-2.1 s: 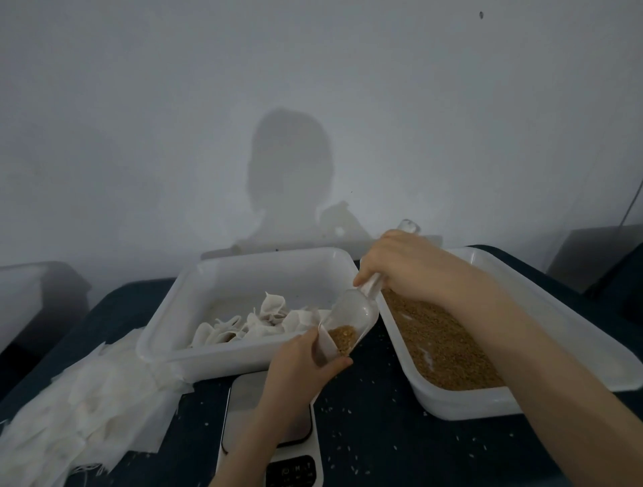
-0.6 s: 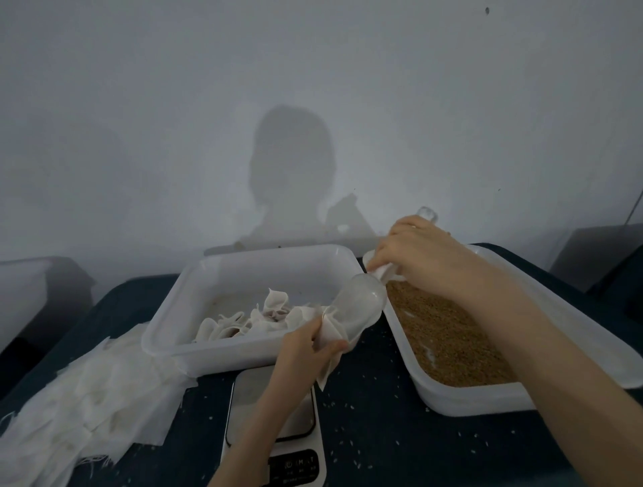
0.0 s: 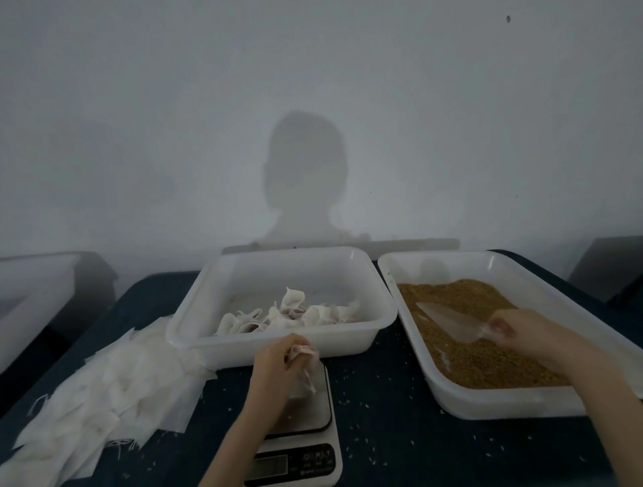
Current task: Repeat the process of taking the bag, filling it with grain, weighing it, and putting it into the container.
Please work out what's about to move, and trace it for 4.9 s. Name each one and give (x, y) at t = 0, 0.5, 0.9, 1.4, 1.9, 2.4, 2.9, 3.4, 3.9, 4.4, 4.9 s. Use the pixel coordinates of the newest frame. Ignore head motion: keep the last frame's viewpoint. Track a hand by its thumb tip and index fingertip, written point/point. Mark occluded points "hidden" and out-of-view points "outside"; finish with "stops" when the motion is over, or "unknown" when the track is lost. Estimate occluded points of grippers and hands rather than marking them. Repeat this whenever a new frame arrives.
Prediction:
clear plastic scoop: (462, 326) (447, 343) (449, 353) stops
small white drawstring bag: (302, 374) (292, 379) (286, 382) (286, 382) (286, 382) (286, 382) (286, 382) (279, 383) (280, 374) (287, 285) (292, 315)
left hand: (306, 353)/(313, 353) (287, 381)/(291, 377) (238, 372)/(252, 370) (222, 383)/(234, 380) (219, 385)/(231, 380) (220, 385)/(232, 380) (220, 385)/(232, 380) (222, 385)/(233, 380) (223, 385)/(235, 381) (224, 388)/(236, 384) (227, 390)/(239, 386)
right hand: (489, 340)/(485, 328) (461, 346)/(467, 344) (349, 351)/(351, 360) (356, 370)/(349, 382) (351, 371)/(346, 383) (350, 372)/(344, 384) (348, 373)/(342, 384) (289, 385)/(283, 366) (264, 353)/(265, 356) (285, 267)/(279, 272) (300, 307)/(277, 306)

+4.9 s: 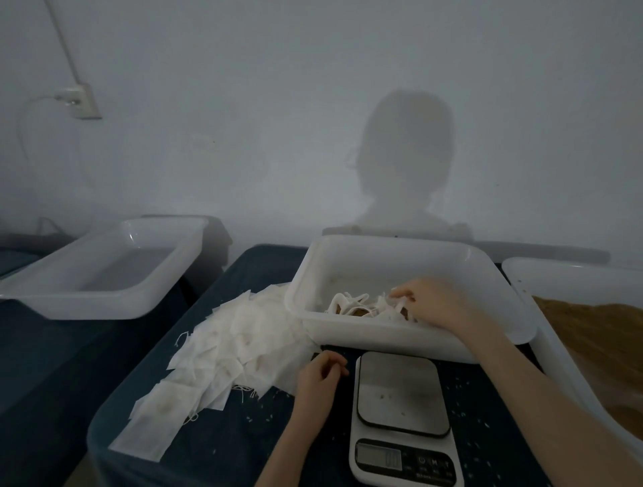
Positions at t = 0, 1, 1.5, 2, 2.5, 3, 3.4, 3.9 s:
small white drawstring bag: hidden (253, 319) (298, 318) (371, 361) (394, 362) (409, 379) (419, 387) (425, 389)
left hand: (335, 366)/(347, 366) (246, 320)/(252, 317) (287, 332)/(296, 344) (364, 353)/(359, 342) (387, 345)/(383, 370) (402, 353)/(394, 371) (421, 363)/(424, 341) (456, 426)/(430, 336)
right hand: (414, 300)/(387, 295) (334, 364)/(311, 369) (319, 343)/(309, 343) (375, 359)/(381, 371) (398, 358)/(404, 369) (407, 366)/(395, 370) (415, 377)/(404, 378) (413, 380)/(423, 389)

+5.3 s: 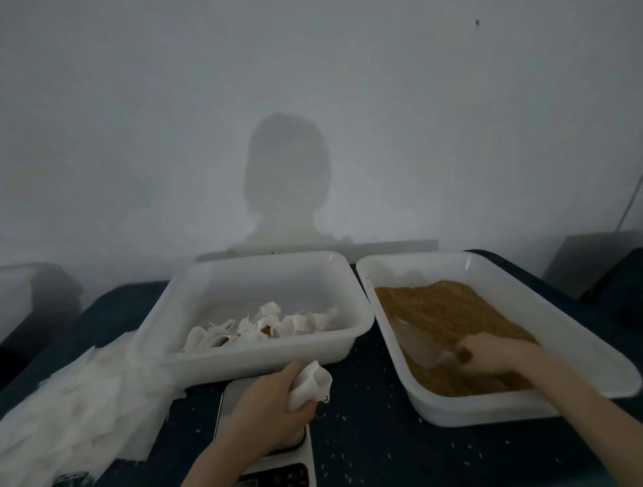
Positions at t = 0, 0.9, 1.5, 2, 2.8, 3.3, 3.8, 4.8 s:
clear plastic scoop: (427, 348) (461, 377) (445, 345) (430, 329) (335, 353) (313, 362) (303, 362) (282, 331)
small white drawstring bag: (309, 387) (316, 391) (310, 389) (304, 390) (278, 388) (253, 387) (256, 386) (262, 388)
left hand: (317, 395)/(312, 381) (324, 400)/(319, 390) (319, 400)/(310, 388) (312, 401)/(307, 388) (289, 396)/(284, 388) (266, 395)/(250, 386) (281, 393)/(263, 372) (287, 372)/(275, 359)
right hand: (455, 369)/(460, 364) (502, 371)/(478, 365) (490, 350)/(470, 340) (470, 334)/(456, 325) (379, 337)/(362, 331) (354, 343)/(337, 340) (340, 345)/(327, 341) (311, 293)/(279, 293)

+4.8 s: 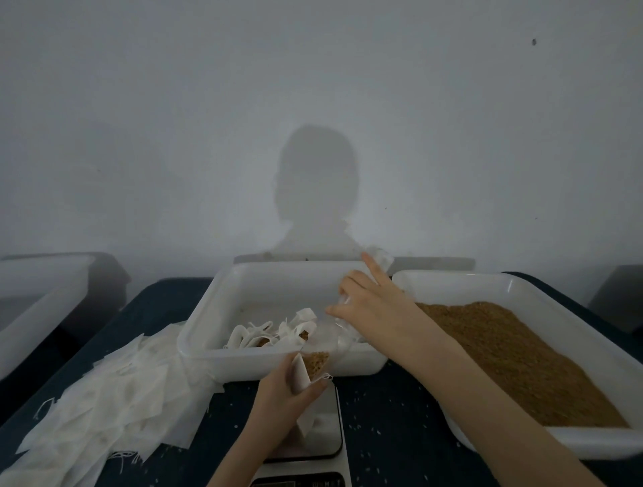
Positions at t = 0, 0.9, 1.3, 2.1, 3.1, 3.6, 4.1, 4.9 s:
clear plastic scoop: (333, 338) (318, 331) (375, 335) (516, 373) (487, 343) (394, 364) (392, 368) (360, 327)
small white drawstring bag: (303, 392) (296, 384) (306, 377) (330, 385) (334, 388) (338, 391) (335, 391) (340, 378)
left hand: (329, 379)/(316, 365) (322, 370)/(307, 360) (332, 377)/(316, 344) (351, 390)/(341, 358) (354, 394)/(348, 360) (365, 397)/(352, 359) (366, 399)/(350, 359) (364, 367)/(347, 354)
right hand: (359, 303)/(326, 301) (352, 317)/(331, 314) (429, 327)/(400, 306) (560, 357)/(514, 340) (529, 345)/(503, 330) (440, 344)/(410, 335) (435, 344)/(404, 332) (390, 296)/(367, 312)

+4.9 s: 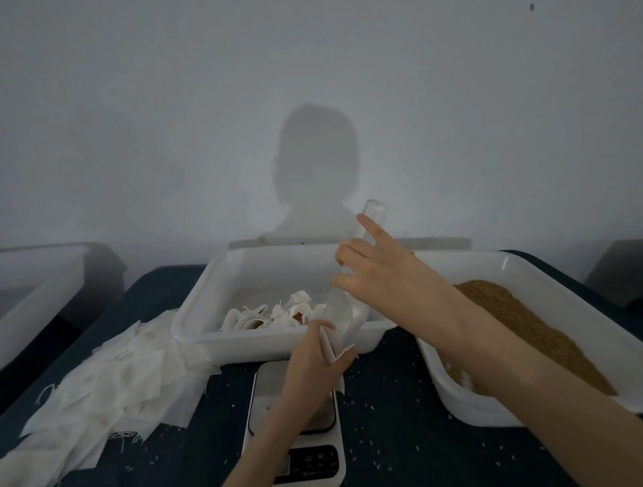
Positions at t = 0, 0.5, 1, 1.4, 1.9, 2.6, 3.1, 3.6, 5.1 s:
clear plastic scoop: (347, 305) (347, 311) (440, 317) (487, 365) (477, 360) (490, 365) stops
small white drawstring bag: (332, 356) (320, 356) (351, 354) (376, 360) (349, 358) (302, 364) (294, 378) (285, 386) (285, 389)
left hand: (355, 345)/(339, 333) (344, 346)/(329, 332) (357, 328)/(365, 332) (383, 333)/(389, 341) (356, 330)/(364, 335) (313, 343)/(307, 348) (293, 372)/(301, 371) (272, 387)/(279, 367) (272, 407)/(277, 374)
right hand: (379, 274)/(357, 291) (389, 272)/(349, 267) (506, 324)/(464, 308) (547, 358)/(511, 349) (468, 322)/(453, 320) (301, 362)/(301, 350) (304, 388)/(306, 385) (347, 365)/(336, 363) (358, 364)/(346, 368)

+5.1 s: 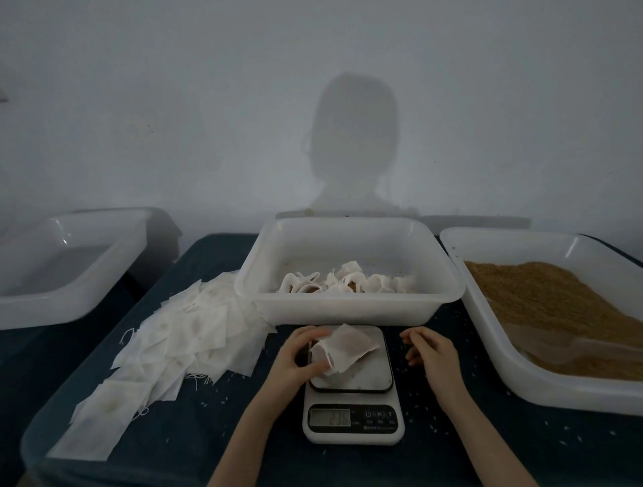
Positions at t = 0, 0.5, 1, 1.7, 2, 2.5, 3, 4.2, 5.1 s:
small white drawstring bag: (345, 349) (348, 347) (336, 274) hidden hidden hidden hidden hidden hidden
small white drawstring bag: hidden hidden hidden hidden (205, 326) (212, 313) (300, 308) (362, 340) (367, 364)
left hand: (333, 365)/(336, 336) (337, 328)/(352, 324) (322, 262)/(334, 261) (240, 292)/(246, 288) (209, 328)/(212, 323) (203, 308)/(212, 300) (285, 307)/(293, 300) (350, 325)/(352, 322) (378, 334)/(376, 330)
right hand: (412, 335)/(400, 337) (411, 335)/(399, 338) (410, 336)/(398, 340) (399, 343)/(389, 343) (386, 337)/(377, 340) (321, 337)/(308, 343) (316, 325)/(304, 326) (360, 319)/(357, 335) (378, 336)/(380, 357)

